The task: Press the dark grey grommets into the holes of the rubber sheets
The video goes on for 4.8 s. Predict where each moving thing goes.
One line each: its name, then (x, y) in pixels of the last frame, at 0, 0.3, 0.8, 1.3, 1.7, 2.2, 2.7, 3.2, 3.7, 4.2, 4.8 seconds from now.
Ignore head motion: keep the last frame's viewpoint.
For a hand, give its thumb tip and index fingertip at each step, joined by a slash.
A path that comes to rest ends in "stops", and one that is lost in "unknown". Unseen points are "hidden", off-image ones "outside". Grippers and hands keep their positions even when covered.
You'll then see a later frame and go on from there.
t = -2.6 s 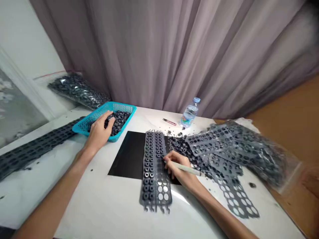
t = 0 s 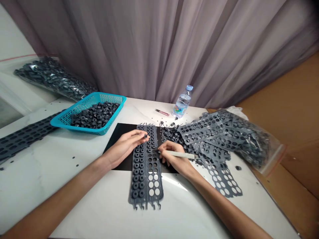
dark grey grommet: (146, 136) (151, 144) (151, 144) hidden hidden hidden hidden hidden hidden hidden hidden
dark grey grommet: hidden hidden hidden hidden hidden (152, 151) (140, 134) (149, 143) (148, 144) hidden hidden
left hand: (145, 133)/(147, 133) (150, 141)/(156, 142) (149, 143)/(156, 144) unknown

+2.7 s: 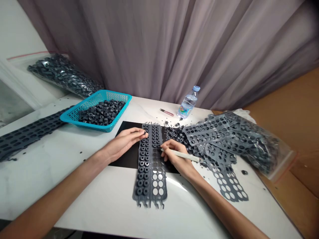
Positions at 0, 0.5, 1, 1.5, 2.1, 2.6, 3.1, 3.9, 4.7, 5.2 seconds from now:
white pen-shaped craft knife: (183, 155) (183, 155) (183, 155) (182, 156) (182, 152) (181, 152) (181, 153) (183, 155) (180, 150) (178, 149)
dark grey grommet: (145, 133) (154, 141) (153, 143) hidden hidden hidden hidden hidden hidden hidden
dark grey grommet: hidden hidden hidden hidden hidden (160, 145) (146, 125) (156, 144) hidden hidden
left hand: (144, 131)/(145, 131) (152, 140)/(157, 142) (152, 141)/(157, 143) (101, 103)/(104, 100) (155, 137)/(158, 137) (161, 146)/(162, 146) (147, 124)/(149, 124) (155, 143)/(161, 142) (105, 113)/(105, 101) (156, 144)/(158, 144)

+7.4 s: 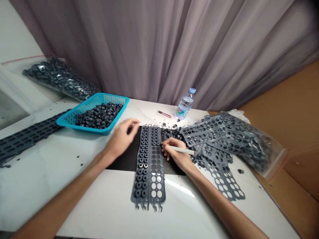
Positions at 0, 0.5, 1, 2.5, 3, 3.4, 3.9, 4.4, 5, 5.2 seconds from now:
dark grey perforated rubber sheet: (150, 165) (150, 165) (150, 165) (150, 165) (151, 164) (150, 171) stops
white pen-shaped craft knife: (179, 149) (178, 150) (183, 148) (182, 154) (194, 154) (181, 156) (180, 154) stops
dark grey grommet: hidden hidden (149, 133) (161, 143) hidden hidden hidden hidden hidden hidden
left hand: (136, 125)/(138, 122) (161, 144)/(162, 147) (149, 130)/(153, 130) (160, 139)/(166, 141) (164, 134)/(167, 133) (154, 153)/(157, 148) (153, 151)/(155, 152) (156, 152)/(158, 152) stops
right hand: (164, 145)/(163, 146) (164, 147)/(163, 149) (167, 142)/(165, 143) (170, 140)/(170, 140) (179, 136)/(179, 136) (163, 150)/(163, 152) (162, 152)/(161, 153) stops

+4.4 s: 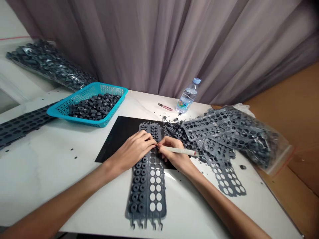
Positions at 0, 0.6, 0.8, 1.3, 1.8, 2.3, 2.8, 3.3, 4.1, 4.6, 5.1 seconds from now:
white pen-shaped craft knife: (178, 150) (180, 148) (179, 148) (180, 150) (188, 148) (184, 149) (183, 150) (181, 151) (183, 145) (182, 144) (181, 146)
dark grey grommet: hidden hidden (156, 144) (146, 126) (155, 143) (157, 144) (160, 149) (112, 103) hidden hidden hidden
dark grey grommet: hidden hidden hidden hidden hidden hidden hidden hidden hidden (160, 141) (156, 129)
left hand: (155, 146)/(157, 146) (153, 142)/(156, 144) (154, 144)/(156, 145) (148, 128)/(148, 130) (154, 140)/(158, 140) (155, 142)/(159, 143) (158, 146)/(164, 147) (113, 106)/(116, 102) (159, 142)/(162, 141) (160, 143)/(162, 142) (155, 130)/(156, 132)
right hand: (159, 147)/(160, 149) (161, 146)/(161, 146) (160, 145)/(160, 147) (160, 147)/(160, 148) (165, 137)/(165, 138) (164, 138)/(165, 142) (163, 138)/(163, 140) (163, 139)/(164, 137) (166, 141)/(165, 143) (164, 141)/(164, 142) (163, 143)/(164, 145)

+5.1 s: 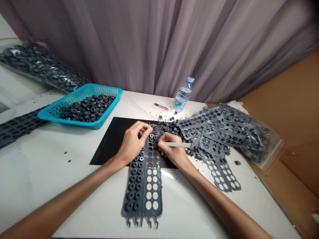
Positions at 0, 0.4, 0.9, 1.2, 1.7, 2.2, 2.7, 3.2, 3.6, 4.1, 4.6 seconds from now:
white pen-shaped craft knife: (176, 144) (183, 142) (181, 143) (180, 144) (181, 144) (207, 144) (174, 143) (174, 143) (171, 147) (182, 143) (180, 144)
dark grey grommet: (151, 128) (150, 135) (154, 141) (156, 141) (157, 144) hidden hidden hidden hidden hidden hidden
left hand: (150, 129)/(151, 132) (147, 134)/(151, 132) (152, 138)/(157, 139) (153, 139)/(161, 140) (155, 143)/(163, 142) (165, 122)/(171, 118) (147, 141)/(151, 140) (148, 143)/(152, 142) (148, 133)/(150, 136) (149, 135)/(154, 135) (151, 139)/(160, 138)
right hand: (159, 142)/(159, 144) (163, 136)/(163, 137) (162, 138)/(162, 139) (161, 138)/(162, 140) (161, 138)/(162, 140) (186, 123)/(186, 126) (157, 140)/(157, 140) (156, 142)/(156, 142) (154, 143)/(155, 146) (162, 135)/(161, 137) (160, 137)/(161, 140)

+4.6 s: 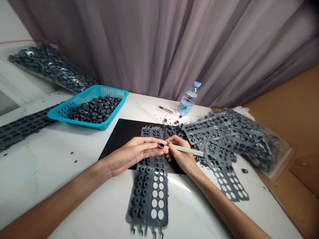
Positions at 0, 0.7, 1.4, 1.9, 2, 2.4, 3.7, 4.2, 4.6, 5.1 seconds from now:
dark grey perforated rubber sheet: (150, 173) (150, 173) (151, 173) (145, 172) (145, 171) (146, 171) (134, 139) (141, 144) (143, 140) (141, 139)
white pen-shaped craft knife: (187, 150) (188, 150) (201, 152) (182, 158) (181, 161) (169, 174) (151, 137) (151, 145) (181, 151) (173, 171)
left hand: (159, 143)/(168, 143) (160, 146)/(166, 143) (163, 144)/(165, 130) (148, 149)/(141, 125) (145, 145)/(135, 132) (144, 143)/(141, 141) (142, 100)/(142, 98) (145, 119)/(145, 116) (143, 131)/(141, 120) (139, 153)/(141, 157)
right hand: (166, 141)/(167, 144) (168, 140)/(168, 143) (180, 136)/(179, 139) (164, 146)/(162, 148) (163, 146)/(161, 148) (163, 145)/(155, 136) (138, 144)/(148, 152) (148, 148)/(156, 154) (165, 136)/(155, 143) (150, 160)/(149, 162)

